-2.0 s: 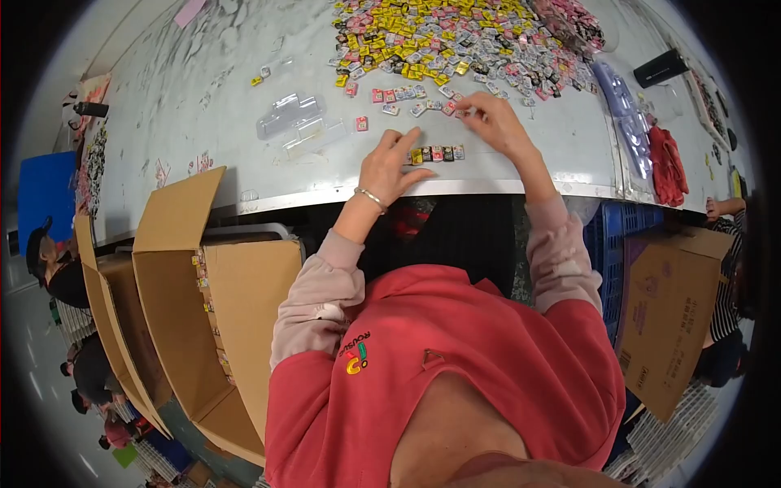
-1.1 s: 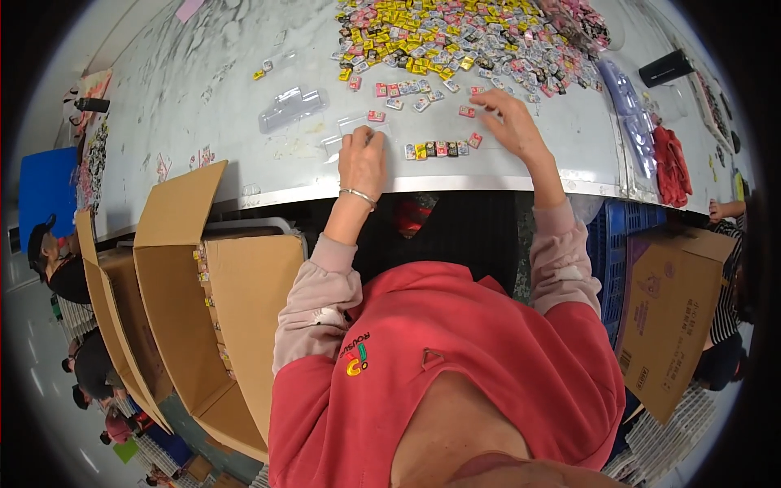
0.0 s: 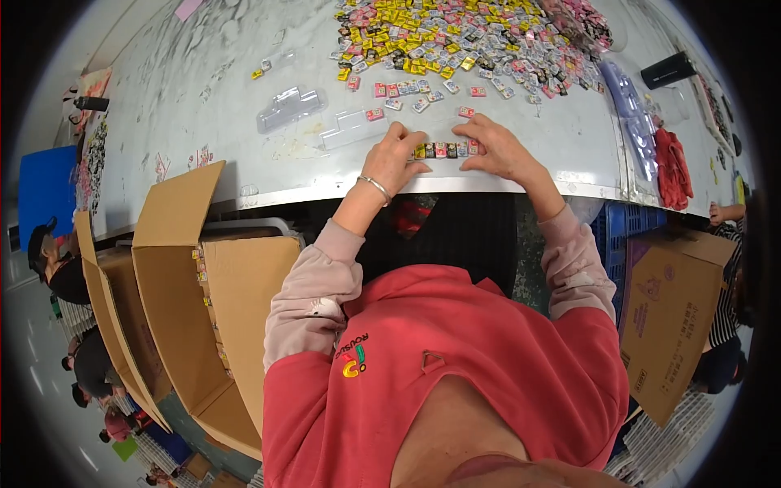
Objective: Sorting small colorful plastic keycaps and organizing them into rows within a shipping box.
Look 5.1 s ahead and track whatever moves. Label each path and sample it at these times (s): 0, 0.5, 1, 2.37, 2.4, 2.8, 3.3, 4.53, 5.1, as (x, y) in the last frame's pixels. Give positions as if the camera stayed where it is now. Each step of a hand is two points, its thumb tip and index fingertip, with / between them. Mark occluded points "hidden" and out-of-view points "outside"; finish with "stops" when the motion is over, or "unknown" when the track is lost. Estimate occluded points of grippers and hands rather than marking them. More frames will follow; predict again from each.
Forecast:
row of multicolored keycaps: (441, 150) (437, 150) (355, 127) (359, 134) (357, 134) (349, 134) (362, 133) stops
yellow keycap: hidden hidden hidden hidden hidden hidden hidden (340, 80) (349, 119)
left hand: (423, 165)/(423, 142) (429, 156)/(430, 146) (342, 137)/(347, 121) (395, 169)/(377, 126) (395, 170)/(377, 126) (392, 167)/(371, 126) (354, 105)/(359, 97) (332, 81)/(334, 73) (348, 120)/(342, 119)
right hand: (468, 162)/(459, 132) (447, 158)/(443, 140) (365, 131)/(362, 117) (402, 112)/(382, 94) (401, 114)/(380, 99) (442, 113)/(425, 101) (437, 71)/(433, 62) (442, 70)/(439, 63) (355, 111)/(357, 106)

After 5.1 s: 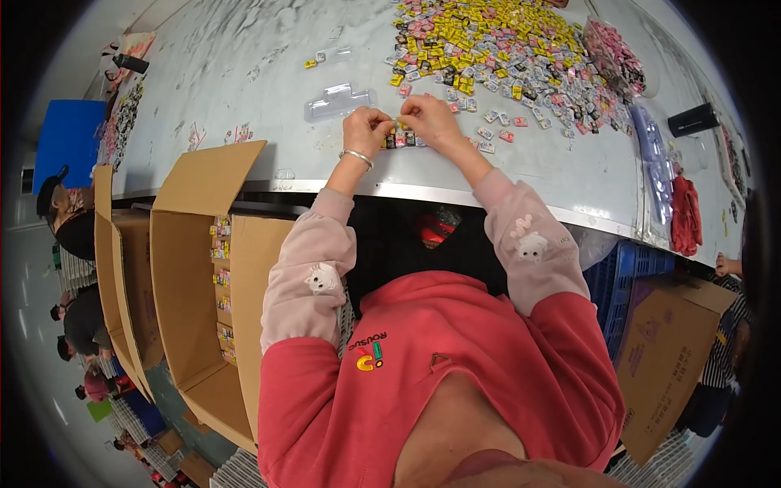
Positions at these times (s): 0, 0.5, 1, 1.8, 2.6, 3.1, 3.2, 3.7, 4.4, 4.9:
clear plastic keycap tray: (400, 137) (406, 138) (440, 144) (440, 144) (436, 145) (431, 148) (428, 146) (415, 119) (187, 292) (214, 303)
row of multicolored keycaps: (400, 140) (409, 141) (443, 148) (443, 148) (435, 149) (430, 154) (428, 151) (405, 131) (186, 298) (212, 308)
yellow keycap: (394, 124) (411, 128) (430, 132) (430, 132) (426, 134) (423, 135) (421, 133) (419, 103) (179, 283) (210, 290)
yellow keycap: (404, 123) (421, 128) (439, 134) (439, 134) (437, 134) (434, 136) (432, 134) (428, 104) (183, 283) (214, 292)
left hand: (393, 125)/(387, 123) (407, 149)/(399, 122) (390, 129)/(395, 108) (438, 171)/(439, 141) (399, 141)/(394, 130) (399, 143)/(395, 145) (395, 138)/(392, 140) (396, 113)/(390, 108) (174, 298)/(175, 296) (202, 301)/(205, 300)
right hand: (402, 117)/(405, 114) (490, 121)/(489, 116) (512, 152)/(507, 136) (449, 127)/(450, 124) (478, 142)/(482, 133) (474, 133)/(474, 123) (455, 122)/(455, 115) (441, 99)/(438, 100) (421, 124)/(420, 124) (442, 104)/(441, 104)

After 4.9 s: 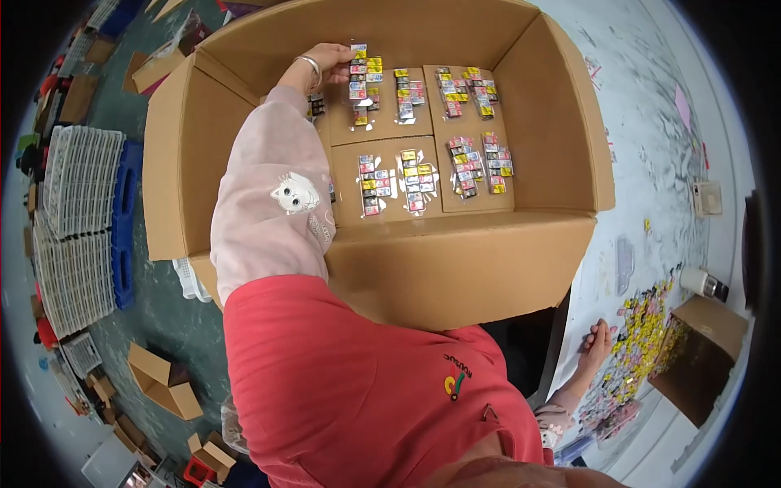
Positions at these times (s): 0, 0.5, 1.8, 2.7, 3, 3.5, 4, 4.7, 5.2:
clear plastic keycap tray: (362, 74) (353, 76) (438, 153) (390, 86) (403, 89) (399, 86) (406, 91) stops
row of multicolored keycaps: (358, 74) (347, 76) (433, 152) (389, 87) (403, 90) (398, 87) (401, 92) stops
yellow keycap: (375, 62) (364, 65) (449, 148) hidden hidden hidden (415, 82) stops
yellow keycap: (375, 70) (363, 73) (446, 157) hidden hidden hidden (416, 90) stops
left hand: (355, 51)/(355, 56) (348, 54)/(350, 58) (436, 132)/(436, 136) (388, 70)/(383, 73) (401, 79)/(384, 83) (398, 87)/(392, 102) (451, 146)/(431, 150) (449, 128)/(444, 134) (449, 153)/(435, 154)

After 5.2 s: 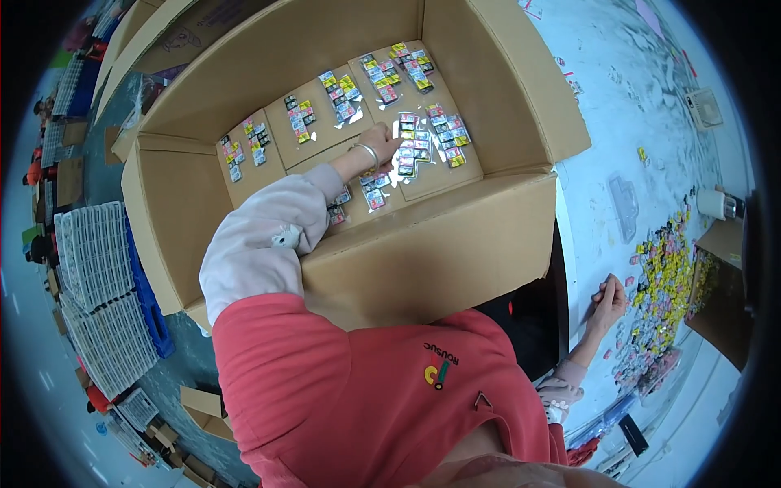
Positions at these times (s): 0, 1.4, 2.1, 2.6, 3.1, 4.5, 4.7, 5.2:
clear plastic keycap tray: (624, 207) (625, 204) (623, 316) (619, 284) (629, 288) stops
left hand: (404, 139)/(393, 144) (491, 45)/(495, 33) (573, 297)/(598, 294) (582, 271)/(593, 261) (597, 286)/(610, 282) (580, 306)/(595, 306) (580, 301)/(595, 301) (575, 311)/(585, 308)
right hand: (612, 278)/(609, 276) (604, 208)/(607, 210) (603, 311)/(609, 305) (626, 273)/(638, 271) (610, 335)/(619, 331) (602, 316)/(609, 312) (616, 303)/(621, 294) (586, 329)/(596, 323)

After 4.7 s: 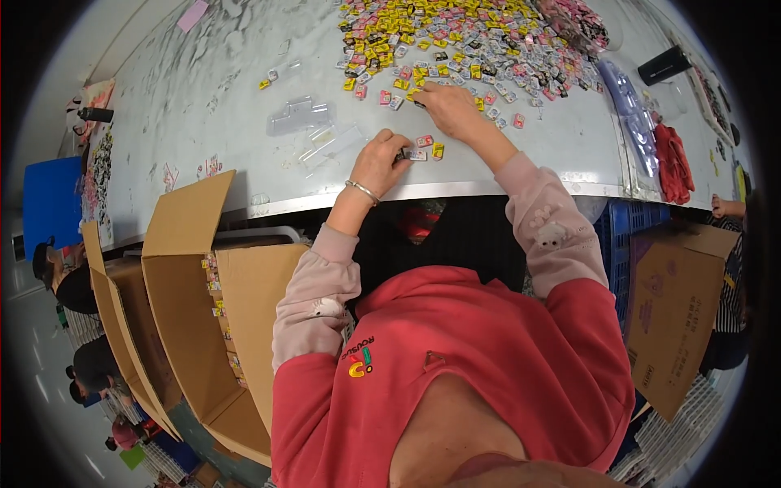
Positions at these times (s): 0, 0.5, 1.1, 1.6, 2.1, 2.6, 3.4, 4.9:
left hand: (408, 163)/(411, 144) (419, 170)/(417, 158) (419, 172)/(423, 154) (417, 172)/(413, 151) (426, 176)/(420, 149) (425, 170)/(419, 151) (420, 173)/(414, 146) (398, 179)/(385, 150)
right hand: (430, 105)/(421, 96) (450, 153)/(449, 137) (448, 158)/(438, 144) (439, 163)/(434, 151) (440, 128)/(431, 117) (447, 158)/(444, 143) (455, 148)/(446, 138) (486, 130)/(485, 116)

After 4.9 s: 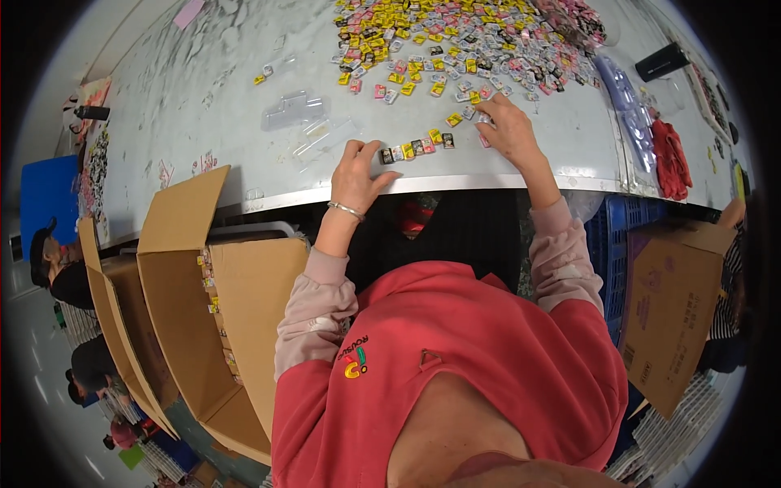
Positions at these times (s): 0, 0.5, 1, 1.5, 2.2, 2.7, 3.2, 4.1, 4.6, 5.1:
row of multicolored keycaps: (409, 151) (415, 151) (417, 149) (414, 153) (328, 141) (328, 136) (330, 133) (336, 135) stops
left hand: (392, 173)/(379, 145) (410, 164)/(404, 141) (414, 166)/(408, 142) (404, 163)/(406, 146) (314, 154)/(312, 139) (319, 159)/(315, 148) (317, 163)/(315, 149) (326, 153)/(324, 141) (332, 160)/(332, 144) (334, 157)/(333, 139)
right hand: (481, 124)/(480, 110) (443, 154)/(437, 133) (436, 162)/(431, 138) (432, 161)/(426, 143) (351, 136)/(340, 124) (358, 129)/(354, 122) (365, 118)/(361, 110) (325, 116)/(321, 113) (330, 127)/(323, 123) (340, 112)/(339, 111)

